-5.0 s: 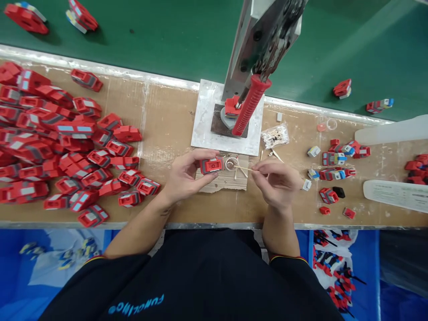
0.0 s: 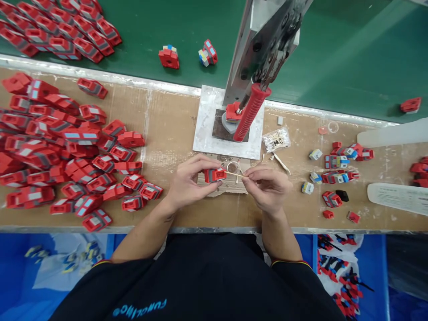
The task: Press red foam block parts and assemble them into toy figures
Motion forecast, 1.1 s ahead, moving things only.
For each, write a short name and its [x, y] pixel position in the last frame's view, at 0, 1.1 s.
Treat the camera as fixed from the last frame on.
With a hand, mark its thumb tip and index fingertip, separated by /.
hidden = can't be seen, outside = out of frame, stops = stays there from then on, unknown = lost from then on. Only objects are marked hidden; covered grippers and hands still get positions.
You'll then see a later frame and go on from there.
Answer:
red foam block with grey stripe: [215, 175] [206, 163]
thin wooden cotton swab: [235, 175] [247, 174]
left hand: [222, 180]/[223, 169] [212, 168]/[208, 153]
right hand: [242, 176]/[245, 182] [313, 156]/[307, 149]

